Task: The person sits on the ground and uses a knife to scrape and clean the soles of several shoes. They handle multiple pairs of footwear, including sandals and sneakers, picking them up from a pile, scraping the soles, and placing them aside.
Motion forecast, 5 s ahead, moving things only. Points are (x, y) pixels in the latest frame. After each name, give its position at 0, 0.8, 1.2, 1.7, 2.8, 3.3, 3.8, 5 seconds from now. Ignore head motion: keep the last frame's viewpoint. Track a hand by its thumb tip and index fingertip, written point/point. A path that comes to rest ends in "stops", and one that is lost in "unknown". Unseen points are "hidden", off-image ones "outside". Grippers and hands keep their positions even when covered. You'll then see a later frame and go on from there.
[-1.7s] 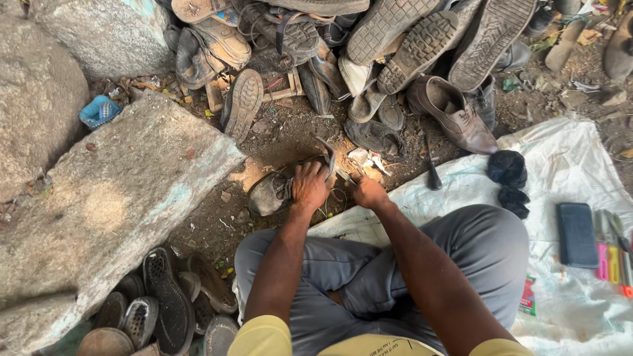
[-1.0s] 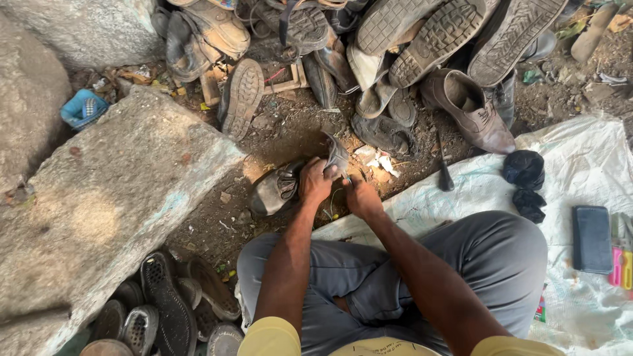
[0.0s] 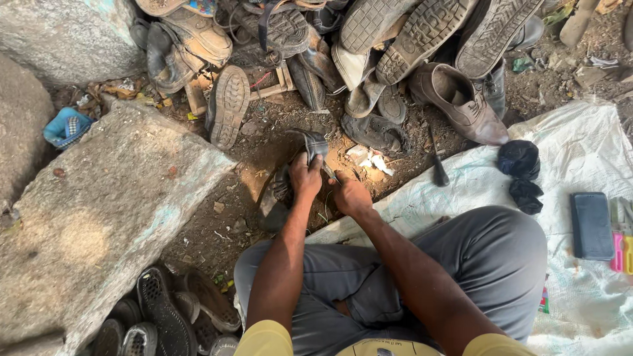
worn dark grey shoe upper: (302, 163) (301, 156) (302, 159) (298, 154) (288, 153) (303, 158) (293, 155) (296, 155)
brown shoe sole: (295, 185) (300, 179) (307, 183) (308, 178) (311, 171) (308, 185) (307, 176) (309, 173)
knife with blue-tipped handle: (330, 174) (324, 167) (324, 182) (319, 182) (319, 215) (327, 209) (318, 181) (319, 183)
left hand: (320, 155)/(312, 160) (312, 163)/(302, 160) (310, 157)/(299, 164) (304, 152)/(297, 158) (293, 142)/(286, 159) (317, 179)/(286, 155) (303, 170)/(277, 155) (296, 167)/(279, 155)
right hand: (331, 181)/(337, 175) (322, 167)/(327, 164) (322, 187)/(324, 185) (319, 189)/(325, 181) (323, 226)/(329, 220) (327, 218)/(333, 210) (323, 198)/(324, 192) (323, 191)/(321, 187)

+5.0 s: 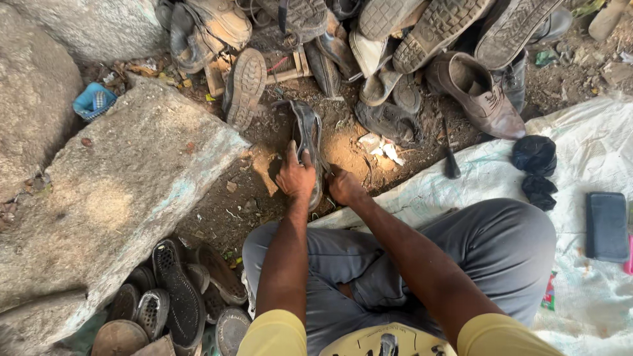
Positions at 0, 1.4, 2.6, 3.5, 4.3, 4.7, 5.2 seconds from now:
worn dark grey shoe upper: (306, 140) (313, 145) (304, 144) (314, 147) (300, 151) (284, 141) (297, 151)
brown shoe sole: (318, 158) (323, 151) (312, 152) (309, 157) (298, 160) (284, 152) (290, 158)
knife with blue-tipped handle: (327, 169) (324, 194) (338, 201) (352, 202) (330, 207) (332, 209) (349, 184)
thin brown insole: hidden hidden hidden (285, 138) (267, 141) (261, 134) (259, 124)
left hand: (305, 151)/(290, 139) (299, 151)/(295, 147) (302, 143)/(286, 150) (345, 156)/(335, 150) (329, 203)/(334, 160) (327, 182)/(319, 145) (254, 131)/(251, 129)
right hand: (330, 177)/(329, 174) (326, 202)/(326, 205) (334, 202)/(337, 194) (351, 208)/(356, 202) (333, 220)/(335, 211) (337, 219)/(337, 205) (349, 195)/(353, 177)

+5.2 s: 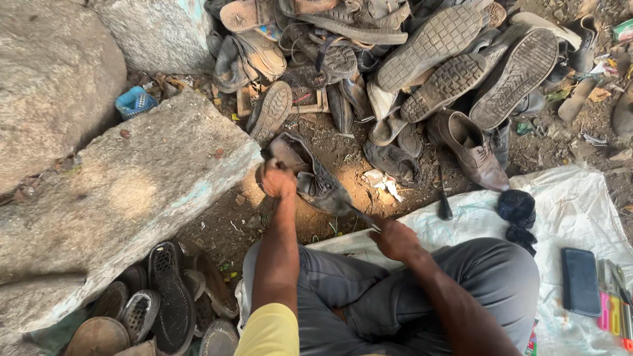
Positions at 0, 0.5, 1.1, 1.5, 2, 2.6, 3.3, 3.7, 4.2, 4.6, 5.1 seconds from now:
worn dark grey shoe upper: (316, 181) (316, 181) (316, 180) (317, 175) (315, 169) (324, 172) (310, 175) stops
brown shoe sole: (309, 186) (309, 186) (302, 177) (304, 180) (309, 193) (313, 200) (298, 195) (301, 201) (301, 200) (302, 200) (310, 198)
knife with blue-tipped handle: (367, 220) (368, 196) (578, 138) (434, 162) (396, 158) (387, 166) (385, 193) (359, 194) (350, 202) (344, 211) (342, 203)
thin brown insole: (286, 156) (284, 167) (543, 94) hidden hidden hidden hidden hidden hidden hidden hidden
left hand: (280, 161)/(277, 160) (262, 183)/(260, 181) (337, 219)/(349, 195) (338, 217)/(354, 175) (355, 193)/(351, 172) (366, 201)/(366, 191) (345, 188)/(337, 169) (341, 175)/(334, 166) (340, 171)/(333, 163) (341, 172)/(333, 161) (344, 165)/(333, 162)
right hand: (367, 230)/(371, 214) (358, 209)/(366, 197) (506, 143)/(510, 140) (416, 182)/(419, 177) (388, 179)/(393, 175) (383, 184)/(388, 174) (384, 210)/(385, 207) (361, 198)/(363, 201) (353, 211)/(354, 216) (346, 219)/(346, 222) (342, 205)/(341, 204)

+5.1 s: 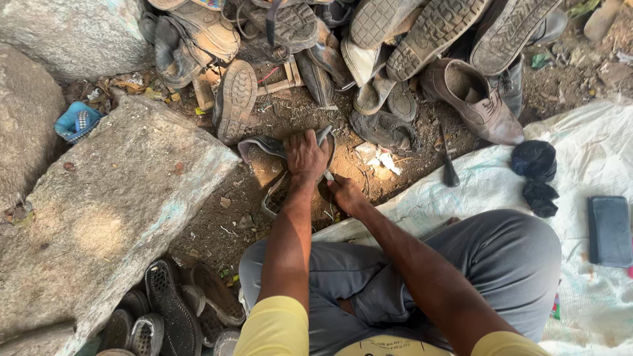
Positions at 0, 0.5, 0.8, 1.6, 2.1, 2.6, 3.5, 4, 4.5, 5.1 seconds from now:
worn dark grey shoe upper: (287, 150) (287, 151) (289, 153) (286, 166) (284, 167) (282, 165) (278, 169) (353, 145) outside hidden
brown shoe sole: (292, 180) (296, 178) (301, 176) (325, 172) (325, 163) (324, 159) (317, 170) (317, 170) (315, 155) (257, 215)
knife with blue-tipped handle: (328, 177) (325, 191) (323, 211) (349, 175) (336, 182) (334, 194) (335, 197) (386, 121) outside (409, 115)
left hand: (324, 138)/(312, 135) (322, 139)/(310, 138) (320, 138)/(307, 133) (319, 140)/(300, 138) (316, 137)/(301, 136) (317, 135)/(301, 134) (298, 130)/(288, 137) (296, 169)/(274, 159) (322, 188)/(293, 158) (255, 263)/(215, 242)
right hand: (329, 180)/(328, 178) (328, 205)/(327, 209) (326, 220)/(330, 220) (354, 186)/(358, 186) (337, 189)/(340, 195) (330, 209)/(334, 207) (350, 216)/(339, 196) (372, 155)/(385, 150) (583, 83)/(601, 76) (391, 144)/(400, 137)

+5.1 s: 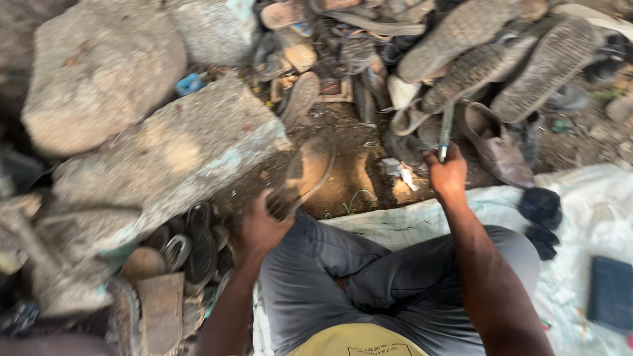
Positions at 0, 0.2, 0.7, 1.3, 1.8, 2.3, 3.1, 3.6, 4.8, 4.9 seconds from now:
brown shoe sole: (305, 176) (192, 230) (157, 295) (186, 308) hidden hidden hidden hidden hidden hidden
knife with blue-tipped handle: (446, 133) (435, 133) (423, 159) (497, 101) (585, 92) (539, 66) (470, 178) (498, 182) stops
brown leather lace-up shoe: (494, 145) (494, 145) (494, 145) (494, 145) (494, 145) (531, 127) (384, 140) (367, 152) (324, 150) (325, 149)
black-handled awl: (474, 185) (474, 185) (474, 185) (474, 185) (474, 185) (474, 185) (474, 185) (474, 185) (379, 176) (360, 173)
left hand: (291, 217)/(266, 190) (191, 272)/(162, 262) (178, 339)/(140, 332) (191, 304)/(177, 292) (456, 155)/(451, 143) (498, 112)/(499, 97) (364, 166)/(350, 169) (356, 174)/(344, 160) (301, 132)/(309, 130) (300, 131)/(309, 130)
right hand: (426, 154)/(435, 151) (417, 153)/(428, 149) (414, 155)/(424, 170) (473, 124)/(483, 115) (543, 112)/(554, 109) (510, 90)/(517, 85) (461, 168)/(467, 167) (497, 170)/(503, 174) (376, 182)/(378, 169) (359, 182)/(365, 177)

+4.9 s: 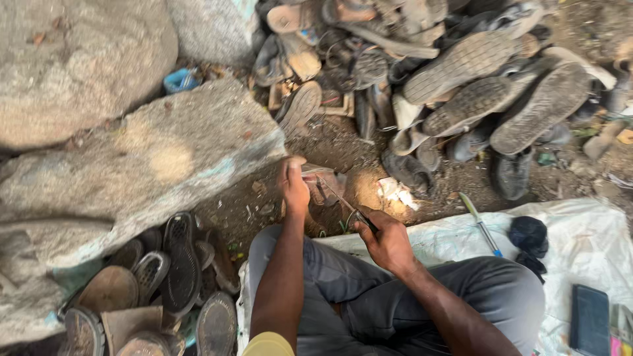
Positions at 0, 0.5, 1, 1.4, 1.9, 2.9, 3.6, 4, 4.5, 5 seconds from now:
brown leather lace-up shoe: (318, 185) (324, 179) (336, 176) (339, 177) (340, 169) (346, 166) (337, 166) (333, 169) (353, 174) (346, 167)
black-handled awl: (356, 213) (350, 194) (372, 197) (379, 179) (355, 189) hidden (370, 161) (363, 185) (381, 181) hidden
left hand: (291, 163)/(300, 163) (306, 156)/(310, 158) (332, 157)/(331, 159) (344, 161)/(338, 162) (343, 147)/(332, 142) (378, 167)/(366, 159) (347, 156)/(336, 144) (340, 151)/(331, 145) (374, 172)/(359, 163) (364, 153)/(349, 146)
right hand: (356, 224)/(361, 218) (354, 208)/(357, 188) (374, 205)/(377, 189) (384, 182)/(389, 184) (352, 201)/(359, 185) (388, 178)/(390, 179) (380, 171)/(381, 168) (357, 190)/(355, 184) (390, 195)/(391, 188) (374, 160)/(383, 163)

